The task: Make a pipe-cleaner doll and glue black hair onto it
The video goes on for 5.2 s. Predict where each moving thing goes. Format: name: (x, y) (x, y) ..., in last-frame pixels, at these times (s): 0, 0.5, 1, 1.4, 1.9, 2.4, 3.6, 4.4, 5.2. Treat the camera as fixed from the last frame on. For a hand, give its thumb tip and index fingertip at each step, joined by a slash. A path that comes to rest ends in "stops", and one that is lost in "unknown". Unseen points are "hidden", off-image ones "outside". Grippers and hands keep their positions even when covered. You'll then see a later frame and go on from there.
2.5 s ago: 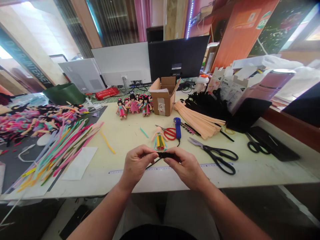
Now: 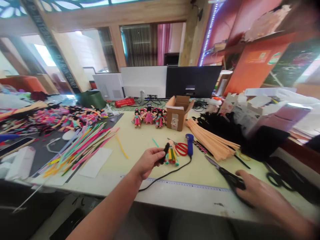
large black-handled scissors: (227, 177) (212, 177) (189, 177) (172, 176) (172, 175) (174, 172) (176, 175) (177, 179) (178, 185)
short black pipe cleaner piece: (165, 153) (150, 149) (150, 145) (153, 145) (156, 146) (160, 146) (167, 158) (167, 160) (171, 166)
left hand: (167, 152)/(168, 152) (150, 156)/(152, 148) (149, 150)/(155, 146) (152, 152)/(158, 146) (157, 154)/(164, 149) (163, 152)/(164, 157) (167, 157)/(163, 164) (168, 160)/(164, 166) (171, 166)/(165, 171)

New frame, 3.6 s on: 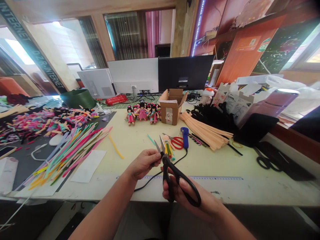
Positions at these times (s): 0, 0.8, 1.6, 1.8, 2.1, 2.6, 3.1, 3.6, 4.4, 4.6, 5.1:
large black-handled scissors: (172, 172) (173, 176) (174, 182) (173, 182) (171, 183) (171, 185) (171, 185) (171, 180) (173, 181) (172, 184) (175, 179)
short black pipe cleaner piece: (162, 155) (163, 157) (167, 163) (166, 164) (165, 164) (162, 165) (164, 164) (164, 160) (165, 160) (160, 156) (159, 156)
left hand: (162, 154)/(159, 162) (163, 157)/(159, 164) (166, 163)/(161, 169) (166, 163)/(161, 169) (165, 163)/(159, 169) (162, 165)/(156, 172) (163, 163)/(159, 172) (163, 159)/(160, 167) (163, 159)/(160, 169) (159, 157)/(158, 165) (157, 158)/(157, 163)
right hand: (181, 180)/(167, 171) (183, 186)/(164, 174) (185, 195)/(162, 199) (185, 199)/(161, 196) (183, 200)/(161, 206) (172, 201)/(166, 211) (174, 207)/(161, 198) (179, 197)/(163, 202) (182, 195)/(165, 209) (180, 193)/(161, 213) (190, 180)/(171, 206)

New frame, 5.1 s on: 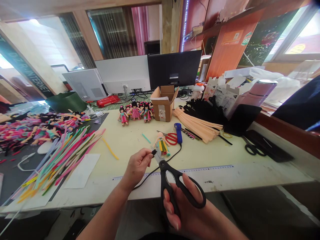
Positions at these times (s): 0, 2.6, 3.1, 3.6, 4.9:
large black-handled scissors: (170, 173) (230, 159) stops
short black pipe cleaner piece: (154, 153) hidden hidden hidden (127, 147)
long black pipe cleaner: hidden hidden hidden (184, 94) (155, 162)
right hand: (183, 172)/(165, 199) (201, 112)/(203, 112) unknown

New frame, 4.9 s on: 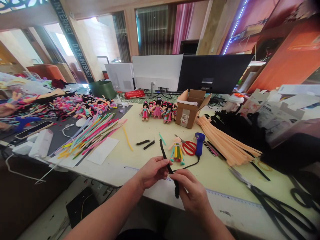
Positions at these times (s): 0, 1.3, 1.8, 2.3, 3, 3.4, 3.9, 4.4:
short black pipe cleaner piece: (149, 145) (149, 145) (149, 145) (153, 144) (171, 152) (171, 151) (176, 156) (177, 161)
long black pipe cleaner: (169, 167) (168, 161) (173, 176) (174, 171) (177, 167) (177, 170) (181, 180) (181, 192)
left hand: (170, 160)/(171, 164) (157, 140)/(160, 142) (164, 148)/(167, 152) (151, 146)/(151, 146) (173, 152)/(174, 152) (175, 153)/(174, 154) (178, 158)/(178, 152) (176, 158)/(178, 150)
right hand: (180, 181)/(170, 177) (179, 180)/(182, 192) (174, 176)/(173, 183) (174, 174)/(174, 178) (179, 173)/(176, 162) (180, 176)/(175, 161) (176, 169)/(177, 174) (174, 172)/(176, 178)

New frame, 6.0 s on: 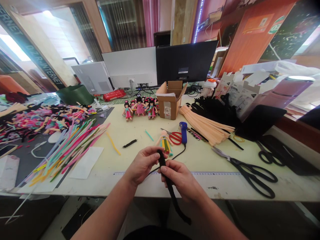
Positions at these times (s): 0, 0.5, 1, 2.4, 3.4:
long black pipe cleaner: (170, 189) (169, 190) (170, 190) (179, 140) (181, 147)
left hand: (161, 154)/(163, 149) (165, 154)/(162, 148) (166, 155)/(165, 148) (163, 159)/(161, 165) (170, 161)/(169, 169)
right hand: (160, 166)/(161, 173) (164, 162)/(160, 171) (164, 160)/(161, 170) (168, 159)/(165, 159) (170, 160)/(167, 157)

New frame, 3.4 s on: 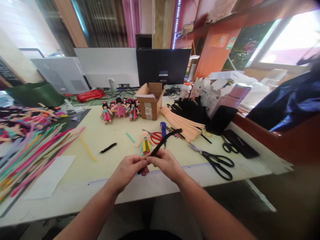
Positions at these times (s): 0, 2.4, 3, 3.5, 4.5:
large black-handled scissors: (213, 159) (165, 179) (123, 172) (122, 172) (121, 172)
long black pipe cleaner: (159, 145) (127, 135) (121, 137) (125, 138) (125, 140)
left hand: (149, 160)/(148, 168) (117, 150)/(118, 154) (104, 156)/(106, 157) (107, 157)/(110, 157) (106, 159)/(107, 160)
right hand: (148, 159)/(146, 157) (161, 192)/(158, 190) (124, 188)/(129, 185) (122, 186)/(128, 185) (120, 186)/(126, 185)

